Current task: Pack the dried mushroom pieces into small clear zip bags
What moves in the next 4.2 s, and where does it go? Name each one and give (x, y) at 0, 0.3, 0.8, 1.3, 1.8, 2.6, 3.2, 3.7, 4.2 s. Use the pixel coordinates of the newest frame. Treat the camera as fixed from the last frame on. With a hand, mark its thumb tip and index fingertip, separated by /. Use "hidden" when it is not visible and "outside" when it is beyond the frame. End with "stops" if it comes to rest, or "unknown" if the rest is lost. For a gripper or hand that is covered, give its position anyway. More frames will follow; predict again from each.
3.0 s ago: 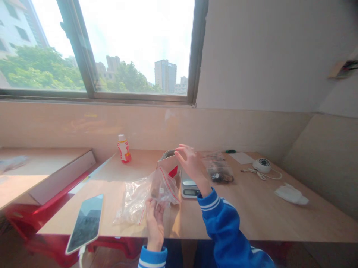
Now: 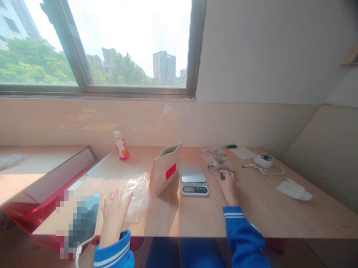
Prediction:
clear zip bag of dried mushroom pieces: (222, 168) (220, 169) (187, 206) (184, 203) (178, 198) (186, 195) (185, 200) stops
left hand: (131, 191)/(121, 189) (155, 192)/(157, 191) (173, 194)/(180, 205) (183, 198)/(184, 206) (179, 201)/(181, 214) (175, 197)/(173, 182) (176, 199)/(177, 185) (176, 197)/(178, 187) (172, 194)/(181, 189)
right hand: (220, 176)/(219, 172) (222, 179)/(222, 176) (197, 213)/(193, 216) (192, 201)/(188, 204) (192, 189)/(191, 194) (207, 185)/(206, 184) (184, 200)/(182, 186) (183, 205)/(180, 196) (184, 202)/(181, 193)

